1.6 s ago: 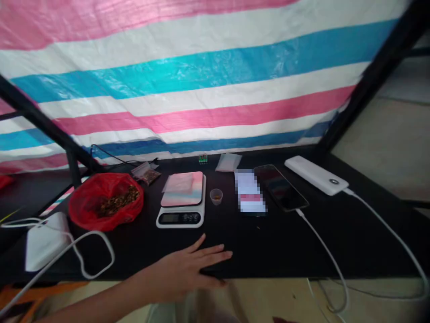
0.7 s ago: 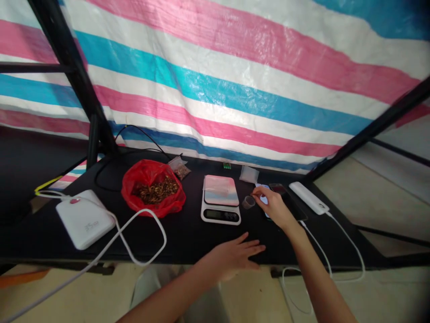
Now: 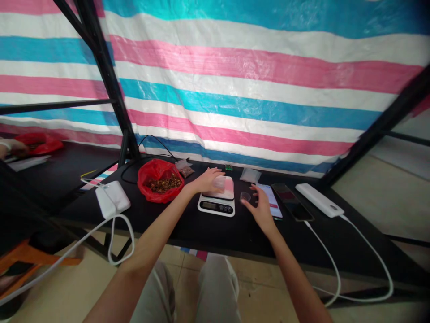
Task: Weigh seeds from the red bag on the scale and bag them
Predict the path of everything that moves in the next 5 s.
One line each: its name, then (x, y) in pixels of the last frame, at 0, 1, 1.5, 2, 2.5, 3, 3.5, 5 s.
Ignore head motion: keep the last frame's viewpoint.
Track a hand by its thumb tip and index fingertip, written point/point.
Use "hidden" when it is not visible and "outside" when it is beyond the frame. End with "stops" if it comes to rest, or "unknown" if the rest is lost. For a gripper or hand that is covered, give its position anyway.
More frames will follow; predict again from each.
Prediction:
small clear plastic cup: (245, 197) (235, 175) (226, 165) (227, 159) (194, 171) (172, 180) (170, 186) (215, 174)
small clear zip bag: (218, 183) (216, 176) (214, 172) (216, 173) (215, 179) (214, 185) stops
left hand: (224, 194)/(226, 174) (221, 180)/(223, 173) (216, 172)/(222, 170) (220, 179)/(223, 170) (171, 166)/(174, 159) (158, 197)/(137, 196) (165, 193)/(154, 181) (154, 190)/(152, 178)
right hand: (244, 199)/(251, 185) (231, 180)/(234, 169) (227, 167)/(216, 163) (231, 163)/(219, 155) (195, 175)/(189, 166) (174, 180)/(168, 180) (170, 188)/(163, 183) (214, 179)/(215, 168)

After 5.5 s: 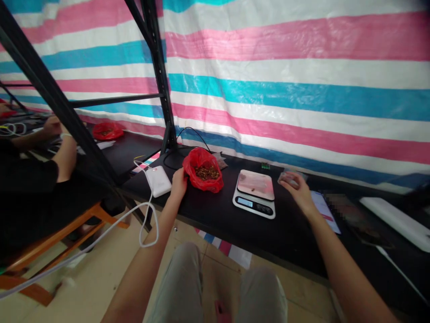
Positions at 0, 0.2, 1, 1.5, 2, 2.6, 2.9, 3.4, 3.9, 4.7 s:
small clear plastic cup: (286, 179) (281, 188) hidden hidden (280, 188) stops
small clear zip bag: (254, 183) (254, 183) (255, 180) (267, 182) (267, 183) (262, 183) (262, 178) (260, 172) (258, 169) (250, 161)
left hand: (185, 176)/(189, 170) (183, 176)/(184, 173) (251, 163)/(252, 162) (274, 174)/(273, 177) (277, 179)/(277, 173) (263, 191)/(264, 178) (267, 187)/(268, 170) (267, 181)/(266, 168) (264, 175)/(262, 162) (258, 166)/(254, 156)
right hand: (279, 181)/(285, 172) (277, 190)/(281, 178) (270, 177)/(270, 174) (278, 175)/(273, 174) (282, 176)/(278, 175) (274, 178)/(273, 178) (276, 178)/(274, 177) (271, 169)/(266, 167) (278, 170)/(274, 166) (275, 212)/(266, 209)

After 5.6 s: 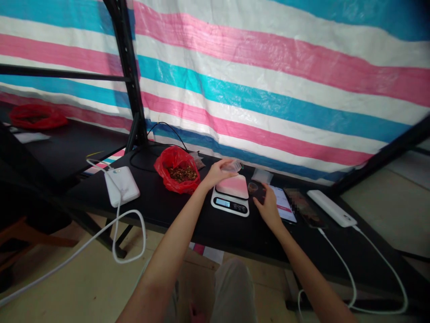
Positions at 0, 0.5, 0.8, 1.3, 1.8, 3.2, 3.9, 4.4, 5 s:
small clear plastic cup: (255, 189) (256, 178) (250, 170) (244, 165) (253, 174) (180, 173) (249, 169) (253, 167) (250, 164)
small clear zip bag: (232, 167) (236, 177) (236, 174) (234, 169) (231, 183) (231, 183) (231, 183) (238, 181) (236, 170)
left hand: (238, 175)/(236, 162) (240, 185)/(240, 172) (241, 180)/(239, 169) (239, 177)/(237, 166) (232, 168)/(230, 157) (167, 181)/(164, 171) (220, 179)/(224, 172) (244, 187)/(246, 177) (240, 169)/(241, 167)
right hand: (256, 196)/(260, 183) (251, 181)/(257, 171) (249, 173)/(246, 166) (248, 167)/(238, 161) (251, 176)/(253, 168) (180, 179)/(175, 172) (246, 170)/(251, 162) (252, 168)/(255, 162) (249, 169)/(250, 158)

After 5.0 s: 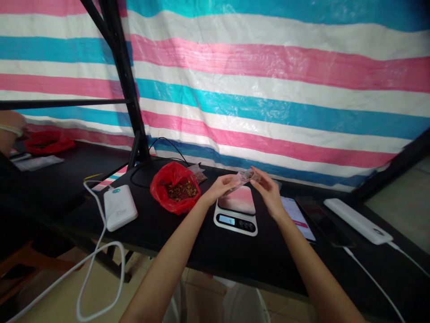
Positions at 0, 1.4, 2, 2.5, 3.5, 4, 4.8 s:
small clear plastic cup: (253, 175) (263, 184) (257, 189) (257, 190) (260, 178) (183, 191) (185, 193)
small clear zip bag: (237, 182) (233, 195) stops
left hand: (241, 182)/(243, 178) (228, 175)/(228, 170) (223, 175)/(221, 165) (224, 176)/(224, 167) (170, 200)/(150, 188) (173, 202)/(159, 192) (169, 203)/(158, 194)
right hand: (251, 180)/(251, 168) (262, 180)/(267, 179) (256, 187)/(262, 184) (258, 183)/(258, 185) (256, 179)/(262, 172) (189, 192)/(182, 192) (188, 200)/(178, 193)

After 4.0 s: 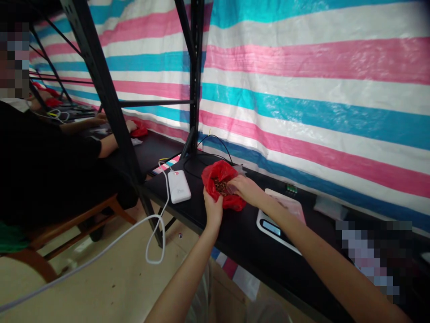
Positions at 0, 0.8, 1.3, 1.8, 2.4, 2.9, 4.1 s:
small clear plastic cup: (230, 188) (230, 190) (229, 189) (237, 183) (306, 190) (319, 189) (310, 190)
small clear zip bag: (281, 203) (281, 203) (281, 203) (281, 203) (281, 203) (291, 209) (290, 197)
left hand: (220, 195)/(208, 183) (218, 194)/(209, 184) (221, 196)/(211, 183) (215, 195)/(200, 182) (286, 211)/(290, 192) (300, 219)/(301, 200) (304, 200)/(300, 187)
right hand: (235, 190)/(228, 188) (233, 196)/(224, 188) (231, 197)/(223, 189) (237, 188)/(236, 178) (309, 194)/(307, 182) (321, 193)/(319, 183) (312, 196)/(313, 182)

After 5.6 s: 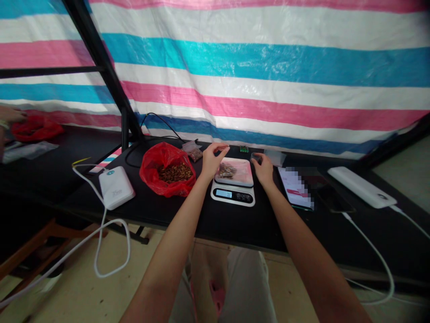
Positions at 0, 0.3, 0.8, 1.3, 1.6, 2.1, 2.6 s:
small clear zip bag: (231, 170) (231, 170) (231, 170) (236, 158) (218, 148) (218, 149) (224, 148)
left hand: (228, 148)/(229, 147) (229, 148)/(229, 147) (234, 153)/(233, 149) (242, 164)/(242, 153) (214, 139)/(224, 142) (210, 136)/(224, 139) (226, 145)/(231, 142)
right hand: (254, 158)/(254, 154) (258, 152)/(259, 155) (262, 151)/(257, 150) (262, 157)/(260, 150) (258, 153)/(257, 153) (257, 155)/(256, 154) (257, 157)/(256, 155)

